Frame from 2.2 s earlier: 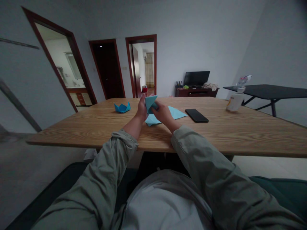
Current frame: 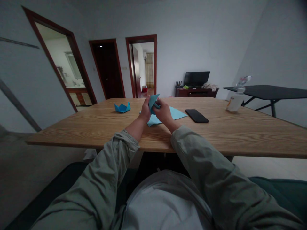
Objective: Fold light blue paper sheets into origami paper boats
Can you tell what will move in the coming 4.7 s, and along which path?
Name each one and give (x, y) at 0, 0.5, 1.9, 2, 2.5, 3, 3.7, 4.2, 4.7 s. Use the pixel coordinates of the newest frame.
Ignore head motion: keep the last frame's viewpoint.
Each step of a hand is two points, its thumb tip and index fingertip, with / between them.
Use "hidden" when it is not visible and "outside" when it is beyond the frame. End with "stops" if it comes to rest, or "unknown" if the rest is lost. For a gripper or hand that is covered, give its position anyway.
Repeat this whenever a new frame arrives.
light blue paper boat: (153, 101) (154, 101) (151, 118) (151, 118) (149, 117) (137, 110) (152, 102) (167, 114) (165, 114)
left hand: (148, 93)/(158, 98) (150, 95)/(157, 100) (153, 115)/(153, 110) (152, 115)/(151, 113) (142, 116)/(141, 116) (135, 109)/(134, 110) (152, 102)/(151, 104) (173, 104)/(169, 109) (164, 109)/(163, 115)
right hand: (154, 107)/(154, 106) (156, 106)/(155, 105) (156, 115)/(152, 113) (155, 115)/(152, 112) (167, 109)/(165, 107) (169, 110)/(167, 108) (152, 121)/(155, 117) unknown

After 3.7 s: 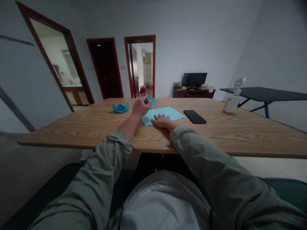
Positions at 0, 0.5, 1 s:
light blue paper boat: (151, 101) (166, 113) (163, 114)
left hand: (150, 101)/(149, 103) (171, 103)/(168, 108) (163, 108)/(161, 114)

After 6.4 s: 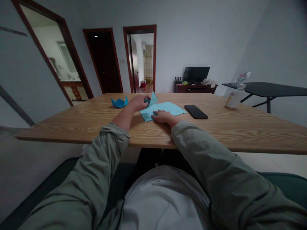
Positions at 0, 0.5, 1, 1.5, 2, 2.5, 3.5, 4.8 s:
light blue paper boat: (152, 100) (120, 108) (116, 108) stops
light blue paper sheet: (162, 109) (162, 109) (156, 107) (163, 109) (161, 109) (161, 111) (162, 112) (159, 115)
left hand: (146, 104)/(150, 101) (119, 105)/(119, 101) (141, 98)/(142, 94) (161, 116)/(160, 110) (161, 117)/(158, 112) (157, 115)/(154, 111) (158, 103)/(161, 96) (155, 119)/(154, 115)
right hand: (151, 116)/(153, 112) (144, 121)/(147, 114) (157, 106)/(156, 107) (171, 104)/(174, 95) unknown

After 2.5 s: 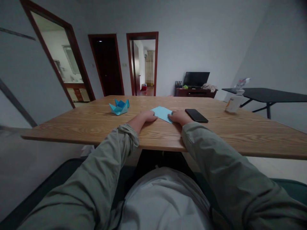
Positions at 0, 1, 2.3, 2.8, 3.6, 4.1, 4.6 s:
light blue paper sheet: (163, 114) (163, 115) (161, 118) (164, 117) (158, 118) (158, 118) (158, 112)
left hand: (159, 117)/(156, 114) (160, 105)/(163, 99) (156, 122)/(155, 117) (162, 121)/(161, 118) (152, 119)/(151, 114) (151, 119)/(151, 116) (148, 115)/(149, 111)
right hand: (168, 115)/(173, 114) (173, 105)/(172, 103) unknown

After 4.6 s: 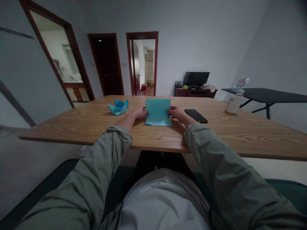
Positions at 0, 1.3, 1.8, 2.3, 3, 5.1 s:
light blue paper sheet: (158, 112) (159, 119) (160, 117) (165, 123) (166, 121) (163, 118)
left hand: (148, 115)/(149, 112) (160, 119)/(158, 114) (154, 116)/(152, 112) (174, 124)/(171, 112) (160, 108)/(155, 99) (155, 124)/(157, 118)

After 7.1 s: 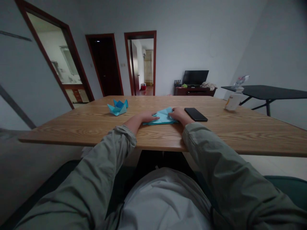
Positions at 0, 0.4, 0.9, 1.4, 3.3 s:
light blue paper sheet: (163, 117) (163, 117) (158, 118) (156, 118) (155, 116)
left hand: (159, 119)/(157, 113) (162, 120)/(158, 113) (160, 120)/(156, 113) (153, 123)/(155, 118) (144, 115)/(148, 113)

